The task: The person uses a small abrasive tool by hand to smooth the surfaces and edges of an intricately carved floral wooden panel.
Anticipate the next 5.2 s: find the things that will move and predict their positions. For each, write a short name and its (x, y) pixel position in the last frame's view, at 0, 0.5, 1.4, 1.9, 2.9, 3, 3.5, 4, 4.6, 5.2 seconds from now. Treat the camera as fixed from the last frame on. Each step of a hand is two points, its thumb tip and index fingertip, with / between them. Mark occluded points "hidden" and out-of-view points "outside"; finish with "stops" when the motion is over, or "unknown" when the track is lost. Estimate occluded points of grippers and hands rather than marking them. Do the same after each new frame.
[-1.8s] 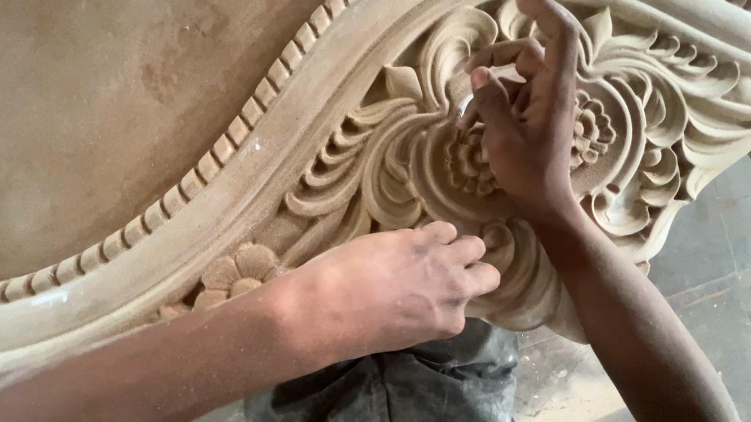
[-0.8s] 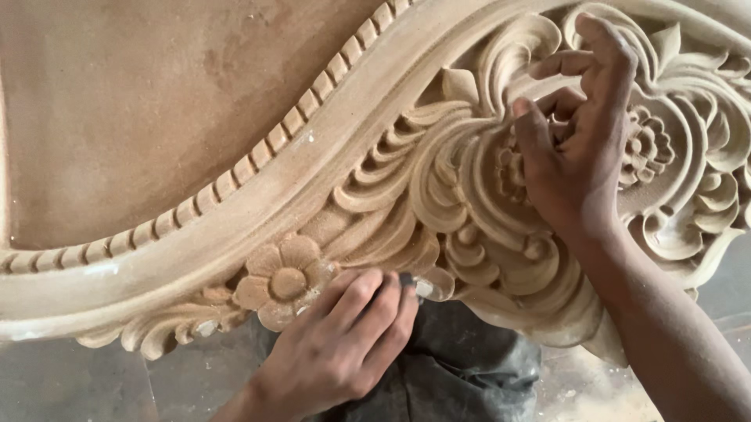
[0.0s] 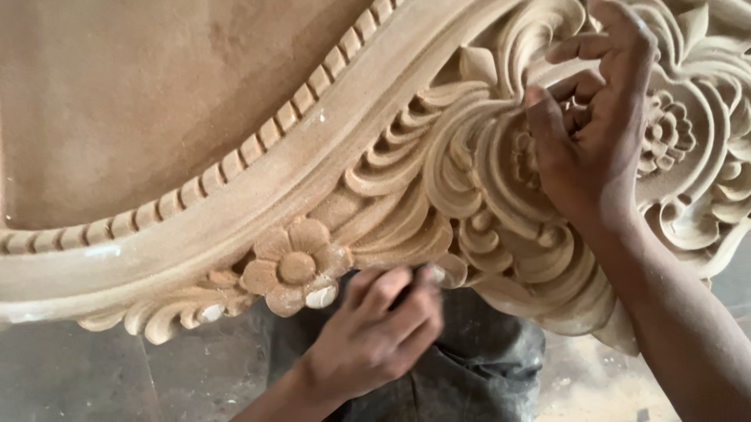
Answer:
small folded dark gray sandpaper: (411, 281) (422, 277) (388, 289) (407, 270) (411, 283) (413, 285) (406, 278) (417, 280) (428, 273) (441, 266)
left hand: (429, 298)/(432, 294) (443, 302)/(449, 286) (393, 322)/(400, 313) (430, 318)/(425, 320) (406, 324)/(409, 316) (410, 320)/(419, 316) (414, 302)/(413, 302) (405, 309)/(414, 310) (423, 309)/(430, 310) (435, 292)/(443, 299)
right hand: (542, 90)/(600, 28) (538, 93)/(597, 31) (535, 99)/(582, 36) (543, 96)/(581, 27) (526, 97)/(559, 32) (517, 99)/(555, 36) (533, 86)/(571, 35) (537, 88)/(576, 39) (520, 97)/(553, 50) (517, 101)/(537, 56)

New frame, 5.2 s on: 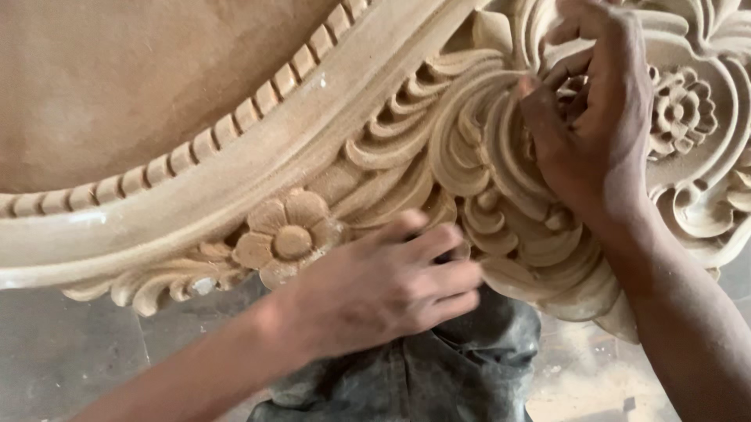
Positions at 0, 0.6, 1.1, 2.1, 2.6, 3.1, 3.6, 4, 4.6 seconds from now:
small folded dark gray sandpaper: (446, 254) (429, 261) (421, 258) (408, 249) (439, 202) (430, 221) (414, 247) (387, 240) hidden
left hand: (440, 282)/(448, 289) (388, 278)/(406, 292) (421, 301)/(435, 295) (420, 268)/(419, 253) (455, 243)/(456, 224) (441, 264)/(449, 250) (437, 279)/(443, 254) (424, 270)/(425, 249) (416, 275)/(428, 253)
right hand: (535, 79)/(562, 28) (539, 74)/(567, 21) (551, 77)/(571, 16) (538, 88)/(577, 23) (526, 100)/(555, 42) (521, 105)/(542, 44) (524, 109)/(531, 64) (520, 109)/(525, 71) (520, 102)/(525, 77)

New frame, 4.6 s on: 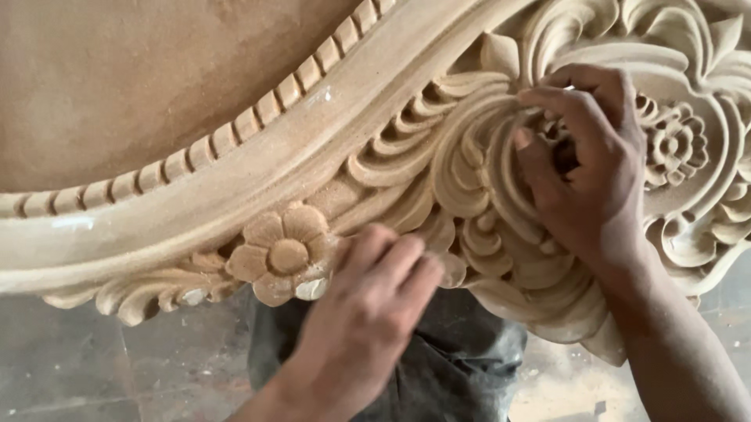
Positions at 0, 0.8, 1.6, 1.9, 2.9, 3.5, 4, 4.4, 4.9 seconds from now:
small folded dark gray sandpaper: hidden hidden (449, 221) (450, 243) (381, 276) (375, 243) (360, 275) (438, 273) (535, 271)
left hand: (410, 288)/(425, 268) (373, 286)/(399, 273) (421, 240)/(425, 225) (331, 133)/(341, 115) (304, 107)/(327, 88) (311, 114)/(331, 95) (310, 109)/(338, 94) (315, 111)/(343, 99) (350, 156)/(367, 151)
right hand: (522, 126)/(529, 103) (524, 140)/(523, 115) (447, 239)/(428, 172) (435, 241)/(425, 235) (386, 277)/(370, 254) (390, 258)/(362, 246) (391, 284)/(360, 263) (389, 275)/(379, 265) (536, 282)/(544, 268)

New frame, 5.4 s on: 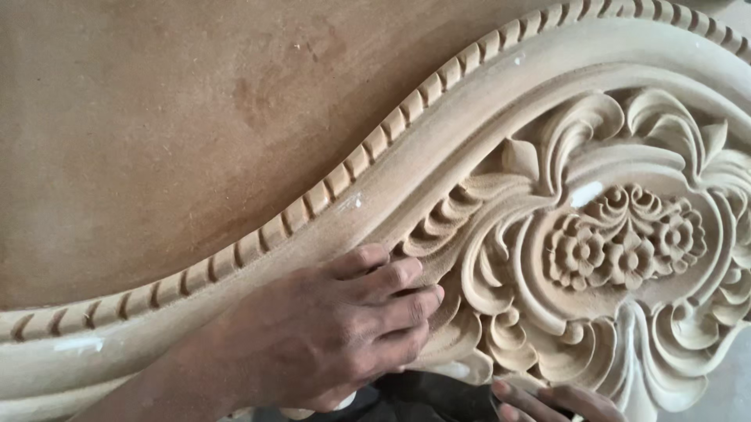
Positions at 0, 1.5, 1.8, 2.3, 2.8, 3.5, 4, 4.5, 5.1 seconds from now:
small folded dark gray sandpaper: hidden (459, 357) (463, 335) (446, 355) (428, 375) outside (419, 354) hidden hidden
left hand: (385, 360)/(420, 329) (384, 331)/(414, 316) (379, 335)/(415, 314) (380, 329)/(418, 312) (384, 319)/(419, 312) outside (425, 366)/(431, 323) (438, 353)/(447, 322) (459, 322)/(463, 297)
right hand: (506, 397)/(505, 392) (433, 375)/(432, 375) (476, 357)/(471, 353) (468, 335)/(455, 335) (462, 356)/(438, 380) outside/(433, 393) (532, 321)/(560, 287) (499, 159)/(526, 105) (512, 163)/(536, 110)

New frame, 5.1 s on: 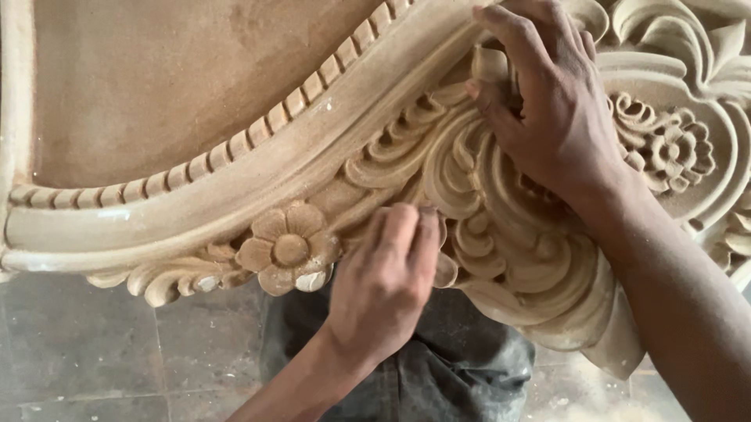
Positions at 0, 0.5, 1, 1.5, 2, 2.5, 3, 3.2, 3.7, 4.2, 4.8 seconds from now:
small folded dark gray sandpaper: hidden hidden hidden (365, 225) (378, 201) (387, 200) hidden hidden hidden hidden (391, 174)
left hand: (424, 234)/(425, 207) (419, 234)/(417, 223) (427, 204)/(428, 217) (375, 230)/(364, 212) (380, 217)/(386, 201) (402, 195)/(404, 183) (384, 216)/(395, 196) (416, 173)/(425, 170) (398, 183)/(403, 163) (376, 179)/(393, 167) (392, 183)/(399, 186)
right hand: (481, 79)/(491, 14) (490, 87)/(495, 11) (488, 77)/(488, 11) (486, 88)/(485, 13) (486, 82)/(486, 13) (489, 78)/(491, 8) (488, 93)/(489, 19) (489, 91)/(492, 14) (481, 87)/(489, 19) stops

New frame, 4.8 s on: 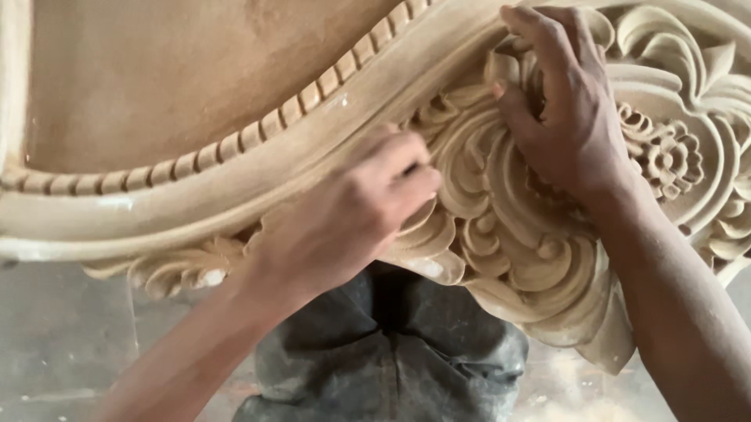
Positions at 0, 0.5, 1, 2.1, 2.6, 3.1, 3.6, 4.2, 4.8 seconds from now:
small folded dark gray sandpaper: (412, 171) (383, 173) hidden (333, 205) (271, 161) (356, 213) (370, 229) (389, 251) (437, 231)
left hand: (412, 181)/(419, 184) (380, 185)/(400, 184) (372, 210)/(370, 218) (351, 231)/(361, 230) (275, 180)/(276, 197) (362, 221)/(360, 233) (364, 236)/(356, 244) (387, 255)/(379, 239) (391, 251)/(385, 232)
right hand: (504, 90)/(513, 22) (507, 84)/(517, 15) (507, 81)/(514, 18) (507, 90)/(522, 21) (504, 85)/(513, 18) (510, 87)/(515, 19) (499, 90)/(509, 30) (484, 94)/(492, 45) (459, 255)/(447, 236)

